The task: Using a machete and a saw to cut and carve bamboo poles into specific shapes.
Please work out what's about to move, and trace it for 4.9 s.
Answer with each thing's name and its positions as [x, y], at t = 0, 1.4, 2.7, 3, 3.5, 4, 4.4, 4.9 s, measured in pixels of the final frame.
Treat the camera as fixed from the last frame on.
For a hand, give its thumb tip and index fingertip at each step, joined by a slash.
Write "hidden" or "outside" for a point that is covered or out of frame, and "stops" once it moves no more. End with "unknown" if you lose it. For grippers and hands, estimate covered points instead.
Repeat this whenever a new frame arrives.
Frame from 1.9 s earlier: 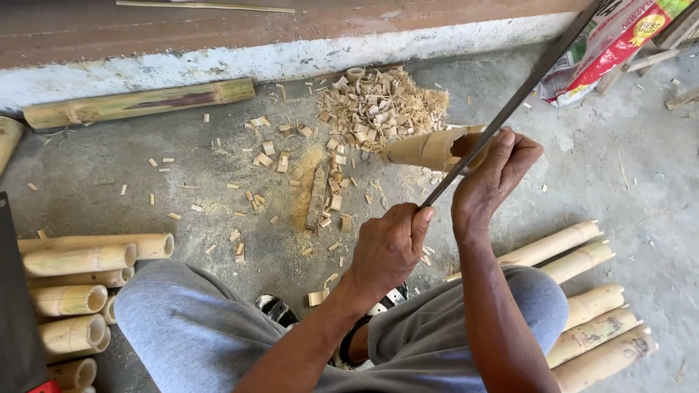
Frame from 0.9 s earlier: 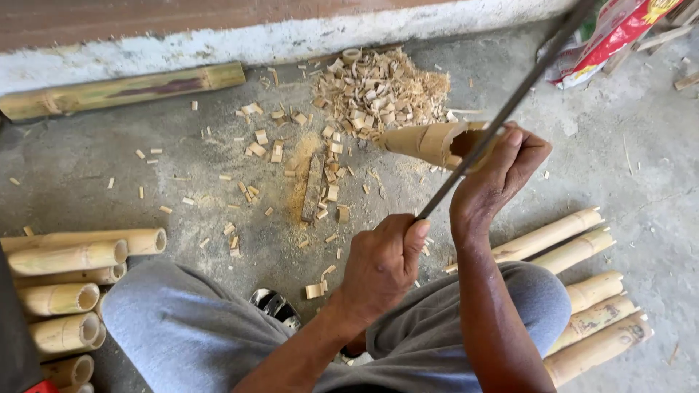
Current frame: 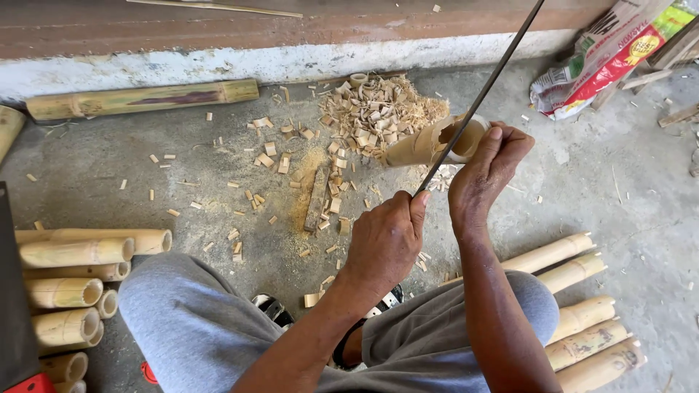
long steel machete: [461, 129] [474, 128] [457, 141] [454, 149] [461, 180] [432, 148] [392, 118] [358, 175]
bamboo tube with notched end: [430, 145] [465, 138] [482, 137] [478, 143] [469, 142] [464, 146] [432, 156] [481, 142]
left hand: [426, 197]/[411, 217] [446, 182]/[425, 202] [424, 214]/[434, 243] [418, 217]/[428, 247] [413, 222]/[421, 253] [413, 218]/[413, 243] [405, 187]/[403, 195] [357, 244]/[357, 234]
right hand: [501, 130]/[496, 132] [454, 41]/[480, 51] [477, 150]/[498, 133] [474, 153]/[493, 136] [475, 150]/[489, 136] [458, 161]/[483, 139] [428, 176]/[457, 139] [496, 138]/[533, 128]

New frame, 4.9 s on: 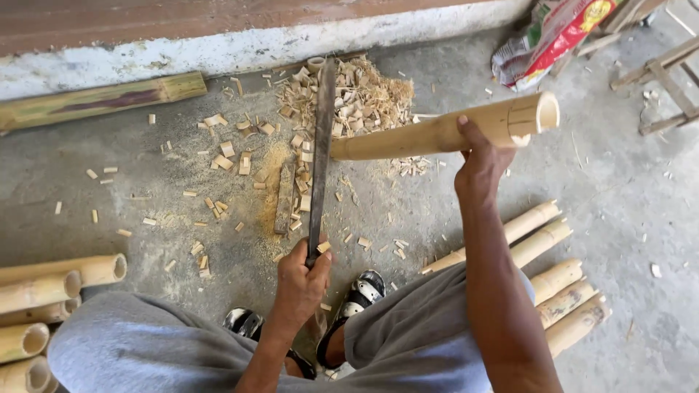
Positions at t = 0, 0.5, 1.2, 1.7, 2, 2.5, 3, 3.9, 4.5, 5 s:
long steel machete: [320, 180] [399, 151] [474, 115] [430, 135] [492, 122] [462, 124] [406, 152] [449, 131] [428, 141] [439, 139]
bamboo tube with notched end: [446, 134] [429, 126] [412, 136] [413, 145] [413, 141] [415, 147] [419, 145] [407, 148] stops
left hand: [327, 256]/[326, 244] [368, 229]/[373, 222] [412, 219]/[405, 220] [391, 208]/[387, 225] [420, 224]/[409, 217] [409, 219]/[404, 221] [380, 204]/[390, 236] [401, 224]/[395, 230] [389, 219]/[386, 228] [397, 215]/[384, 227]
right hand: [460, 126]/[496, 112] [417, 136]/[455, 95] [401, 150]/[430, 122] [400, 156]/[432, 124] [401, 155]/[428, 128] [399, 156]/[431, 126] [399, 160]/[429, 126] stops

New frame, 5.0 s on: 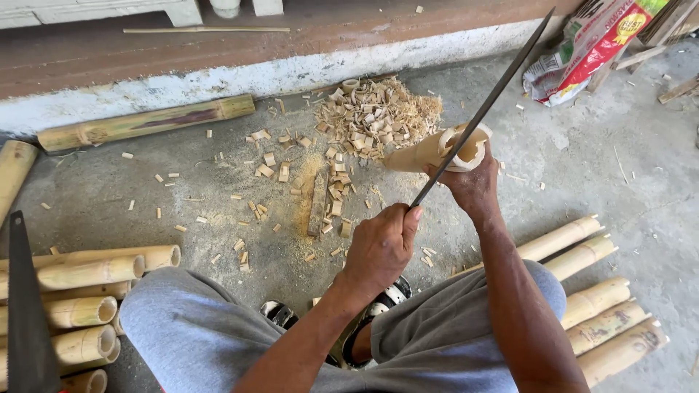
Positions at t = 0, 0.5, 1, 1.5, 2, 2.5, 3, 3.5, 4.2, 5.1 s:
long steel machete: [461, 142] [489, 127] [451, 146] [433, 157] [489, 131] [490, 129] [483, 128] [480, 127] [456, 136] [451, 143]
left hand: [420, 211]/[409, 224] [432, 217]/[427, 217] [415, 214]/[416, 230] [406, 210]/[410, 234] [426, 217]/[420, 223] [429, 218]/[424, 222] [426, 218]/[419, 226] [427, 218]/[419, 227] [423, 204]/[410, 222] [410, 206]/[417, 223]
right hand: [424, 167]/[457, 136] [423, 168]/[452, 136] [423, 170]/[454, 137] [426, 169]/[455, 138] [426, 169]/[457, 137] [424, 169]/[457, 137] [424, 171]/[456, 136] [425, 171]/[458, 138] outside [431, 160]/[460, 130]

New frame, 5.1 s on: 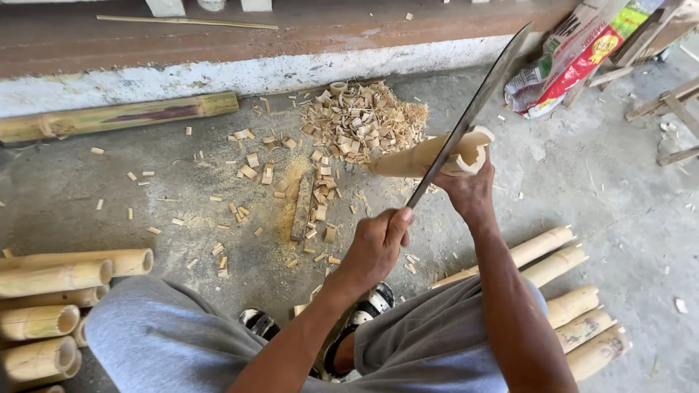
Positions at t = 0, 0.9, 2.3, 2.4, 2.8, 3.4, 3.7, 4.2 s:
long steel machete: [446, 153] [427, 196] [411, 197] [394, 173] [406, 159] [390, 170] [408, 198] [420, 175]
bamboo tube with notched end: [429, 157] [429, 158] [438, 158] [438, 156] [424, 162] [422, 171] [419, 171] [413, 169]
left hand: [406, 214]/[411, 231] [390, 243]/[402, 272] [381, 243]/[401, 273] [369, 240]/[393, 265] [397, 221]/[391, 242] [373, 231]/[389, 248] [386, 248]/[398, 270] [387, 237]/[392, 254]
right hand: [424, 169]/[452, 140] [437, 164]/[458, 140] [434, 165]/[469, 138] [433, 167]/[469, 139] [418, 178]/[449, 147] [414, 187]/[443, 156] [417, 187]/[447, 158] [406, 189]/[434, 153]

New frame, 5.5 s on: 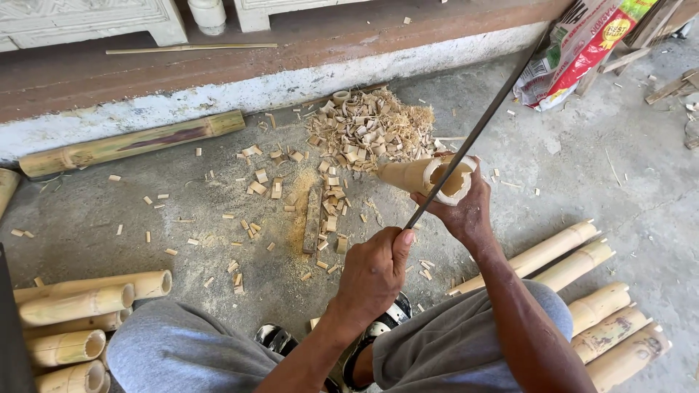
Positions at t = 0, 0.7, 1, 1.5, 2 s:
long steel machete: [457, 162] [415, 163] [409, 161] [386, 188] [408, 186]
bamboo tube with notched end: [424, 178] [402, 168] [402, 168] [432, 169] [437, 170]
left hand: [410, 235]/[406, 245] [389, 221]/[384, 237] [388, 220]/[384, 240] [369, 235]/[396, 260] [386, 247]/[407, 277]

